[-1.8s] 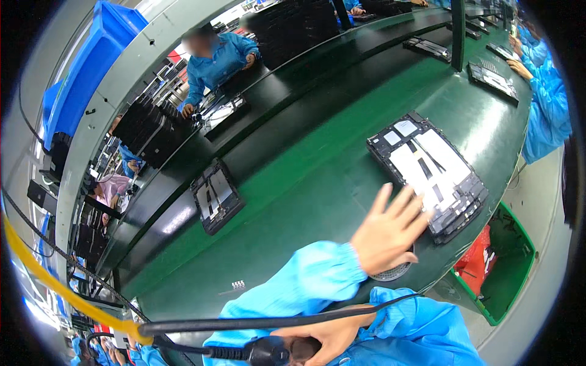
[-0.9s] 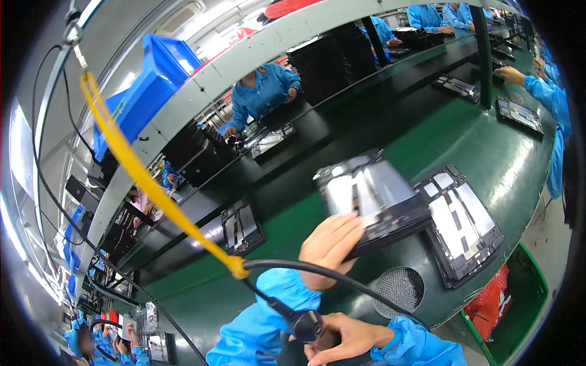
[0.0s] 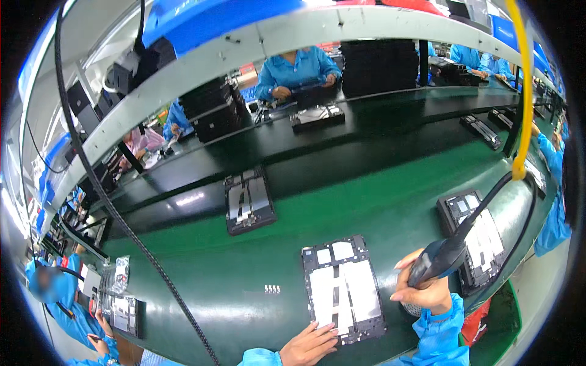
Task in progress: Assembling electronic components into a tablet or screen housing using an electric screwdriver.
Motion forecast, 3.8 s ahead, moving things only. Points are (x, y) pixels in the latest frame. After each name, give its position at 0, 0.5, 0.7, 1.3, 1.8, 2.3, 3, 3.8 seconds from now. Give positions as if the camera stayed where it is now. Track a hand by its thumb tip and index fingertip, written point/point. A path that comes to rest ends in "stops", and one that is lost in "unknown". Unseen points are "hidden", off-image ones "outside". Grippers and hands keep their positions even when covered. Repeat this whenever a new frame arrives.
black electric screwdriver: (434, 264) (387, 263) (393, 263) (405, 267) (429, 263) (468, 229) (457, 221) (439, 219)
small metal clip: hidden (263, 274) (263, 274) (265, 280) (312, 271) (362, 257) (366, 256) (312, 259)
left hand: (330, 349)/(335, 338) (278, 289)/(276, 283) (263, 279)/(260, 271) (264, 284)/(260, 281) (310, 273)/(306, 274) (358, 258)/(356, 257) (364, 256)/(364, 255) (310, 259)/(309, 256)
right hand: (390, 302)/(396, 268) (364, 279)/(379, 250) (364, 284)/(382, 255) (369, 292)/(386, 262) (388, 298)/(401, 256) (432, 244)/(444, 224) (429, 232)/(436, 226) (409, 233)/(417, 226)

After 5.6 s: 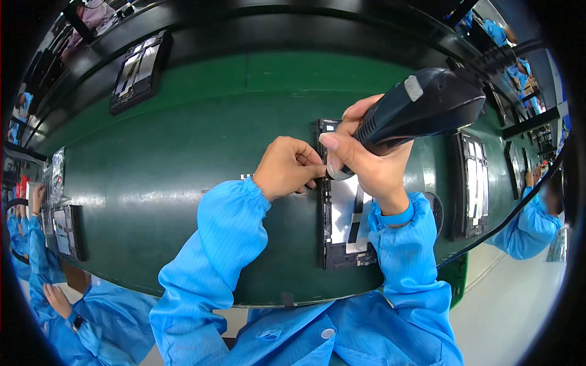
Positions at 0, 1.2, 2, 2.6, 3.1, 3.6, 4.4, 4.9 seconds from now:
black electric screwdriver: (410, 112) (496, 135) (521, 181) (512, 176) (506, 148) (405, 80) (385, 94) (518, 158)
open black tablet housing: (350, 197) (350, 197) (350, 197) (350, 197) (350, 197) (350, 197) (350, 197) (361, 184)
small metal clip: (327, 171) hidden (414, 178) (412, 177) (359, 148) (319, 153) hidden hidden
left hand: (323, 168)/(318, 169) (412, 170)/(411, 171) (418, 173)/(409, 176) (415, 173)/(406, 177) (360, 145)/(350, 154) (317, 151)/(311, 161) (309, 150)/(305, 162) (362, 246)/(370, 226)
right hand: (324, 138)/(348, 110) (479, 144)/(475, 128) (501, 173)/(508, 168) (492, 168)/(499, 165) (479, 145)/(490, 127) (316, 106)/(341, 80) (297, 121)/(315, 99) (467, 142)/(491, 124)

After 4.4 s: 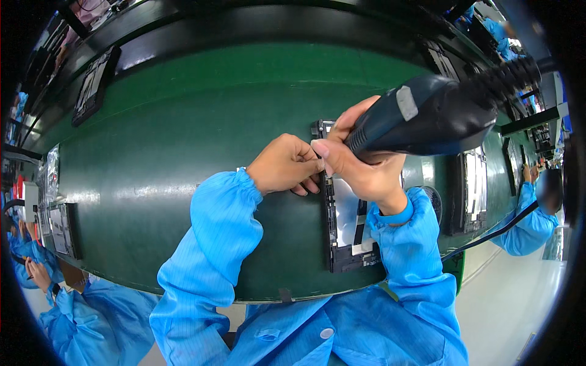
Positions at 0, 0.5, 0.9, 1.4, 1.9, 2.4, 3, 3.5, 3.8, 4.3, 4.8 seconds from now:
black electric screwdriver: (417, 119) (529, 186) (534, 204) (532, 188) (507, 170) (514, 154) (474, 193) (468, 190) (451, 156) (442, 164) (439, 201)
open black tablet housing: (353, 199) (368, 186) (365, 42) (246, 28) stops
left hand: (324, 163)/(320, 175) (380, 258)/(389, 240) (396, 94)/(399, 72) (469, 117)/(466, 85) unknown
right hand: (322, 143)/(343, 120) (488, 170)/(509, 152) (504, 215)/(518, 186) (526, 218)/(521, 170) (486, 187)/(496, 160) (491, 176)/(509, 133) (451, 211)/(467, 175) (452, 193)/(464, 179) (445, 169)/(452, 153) (434, 184)/(448, 151) (432, 223)/(445, 182)

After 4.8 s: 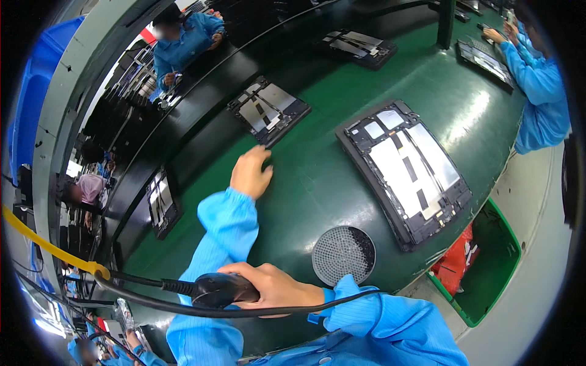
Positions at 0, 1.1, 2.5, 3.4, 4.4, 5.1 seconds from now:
black electric screwdriver: (223, 290) (314, 208) (344, 192) (407, 191) (357, 185) (283, 280)
open black tablet housing: (268, 110) (242, 287) (277, 276) stops
small metal clip: (223, 282) (223, 282) (244, 272) (269, 243) (227, 275) (291, 238)
left hand: (266, 170)/(265, 155) (281, 318)/(272, 296) (232, 285)/(224, 284) (262, 254)/(256, 259) (219, 283)/(215, 280) (267, 262)/(266, 259)
right hand: (234, 306)/(221, 274) (278, 246)/(288, 230) (307, 224)/(311, 197) (343, 213)/(359, 187) (309, 215)/(319, 196) (254, 278)/(249, 251)

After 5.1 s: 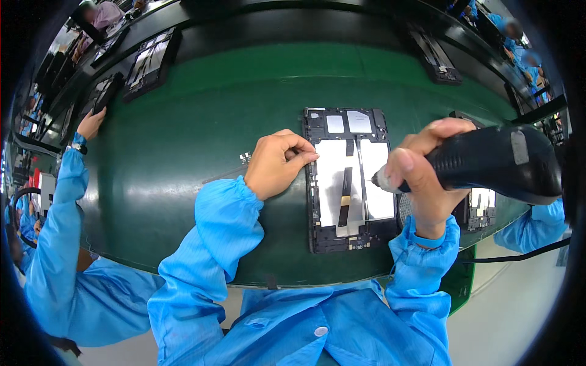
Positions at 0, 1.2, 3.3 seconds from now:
black electric screwdriver: (481, 162) (395, 128) (456, 115)
left hand: (312, 156)/(310, 153) (325, 159)/(320, 158) unknown
right hand: (397, 151)/(434, 118) (308, 145)/(325, 120) (369, 122)/(399, 87)

